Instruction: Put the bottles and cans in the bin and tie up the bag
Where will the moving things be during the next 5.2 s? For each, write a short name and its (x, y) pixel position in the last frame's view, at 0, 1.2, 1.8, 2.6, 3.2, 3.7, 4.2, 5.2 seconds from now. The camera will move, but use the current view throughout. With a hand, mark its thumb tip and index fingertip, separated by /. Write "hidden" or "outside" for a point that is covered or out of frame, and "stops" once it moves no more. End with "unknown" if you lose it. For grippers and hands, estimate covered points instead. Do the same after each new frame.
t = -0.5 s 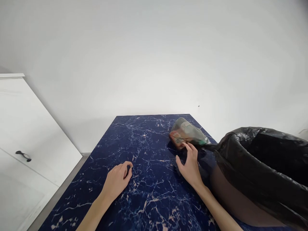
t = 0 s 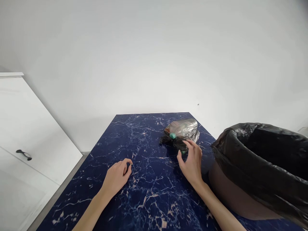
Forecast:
black plastic bag: (181, 134) (162, 145) (158, 149) (155, 149) (150, 154) (148, 153) (145, 150) (145, 153)
left hand: (130, 166)/(131, 166) (133, 167)/(136, 167) (139, 172)/(143, 164) (142, 174)/(147, 166) (141, 170)/(140, 173) (130, 164)/(129, 167) (113, 156)/(112, 158) (140, 169)/(140, 171)
right hand: (180, 151)/(183, 142) (160, 172)/(160, 173) (167, 163)/(165, 159) (159, 171)/(161, 170) (159, 171)/(161, 167) (161, 170)/(162, 172) (176, 157)/(177, 161) (159, 175)/(161, 174)

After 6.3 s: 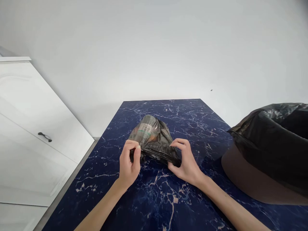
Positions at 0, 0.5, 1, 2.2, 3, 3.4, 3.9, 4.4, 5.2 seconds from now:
black plastic bag: (154, 141) (152, 141) (149, 152) (143, 148) (146, 158) (150, 158) (149, 163) (165, 154) (161, 157)
clear plastic bottle with teal cap: hidden hidden hidden hidden hidden hidden hidden (129, 170) (95, 136)
left hand: (138, 148)/(140, 151) (142, 152)/(145, 154) (124, 139)/(125, 141) (161, 179)/(162, 182) unknown
right hand: (172, 159)/(171, 146) (160, 170)/(153, 163) (160, 170)/(155, 167) (167, 161)/(174, 166) (172, 167)/(172, 182) (179, 140)/(182, 137) (174, 146)/(173, 145) (196, 132)/(194, 135) (195, 133)/(195, 137)

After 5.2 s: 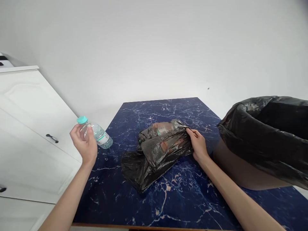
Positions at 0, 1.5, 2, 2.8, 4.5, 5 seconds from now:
black plastic bag: (156, 151) (162, 150) (162, 150) (159, 153) (163, 146) (160, 149)
orange soda can: (163, 146) (163, 148) (164, 150) hidden (95, 149) (95, 149)
left hand: (92, 127)/(82, 124) (157, 152)/(159, 144) (161, 156)/(162, 146) unknown

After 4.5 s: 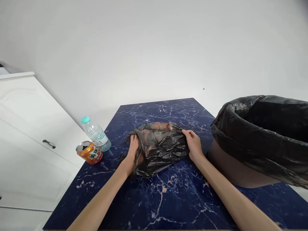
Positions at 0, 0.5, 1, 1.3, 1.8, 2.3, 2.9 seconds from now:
black plastic bag: (159, 148) (156, 151) (156, 152) (157, 154) (157, 157) (155, 158) (155, 160)
clear plastic bottle with teal cap: hidden hidden (150, 145) (121, 165) (92, 167) (105, 146) (115, 132)
right hand: (182, 130)/(184, 135) (183, 130)/(184, 135) (187, 129)/(187, 133) stops

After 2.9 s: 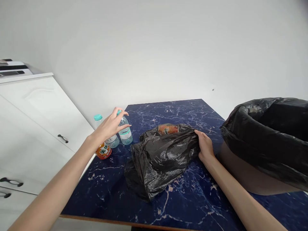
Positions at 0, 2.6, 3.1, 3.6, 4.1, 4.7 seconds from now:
black plastic bag: (161, 158) (163, 150) (159, 162) (161, 163) (159, 164) (160, 165)
orange soda can: (168, 130) hidden hidden (159, 151) (113, 160) (118, 147)

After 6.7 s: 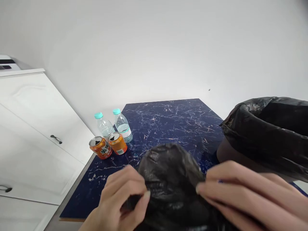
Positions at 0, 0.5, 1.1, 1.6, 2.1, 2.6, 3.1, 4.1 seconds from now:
black plastic bag: (171, 187) (185, 184) (165, 180) (165, 177) (169, 169) (167, 174) (167, 163) (169, 159)
left hand: (146, 190)/(145, 197) (146, 154)/(147, 159) (164, 157)/(168, 150) (166, 202)/(172, 160) (153, 217)/(162, 176) (126, 206)/(143, 199) (139, 146)/(133, 132) (167, 155)/(168, 141)

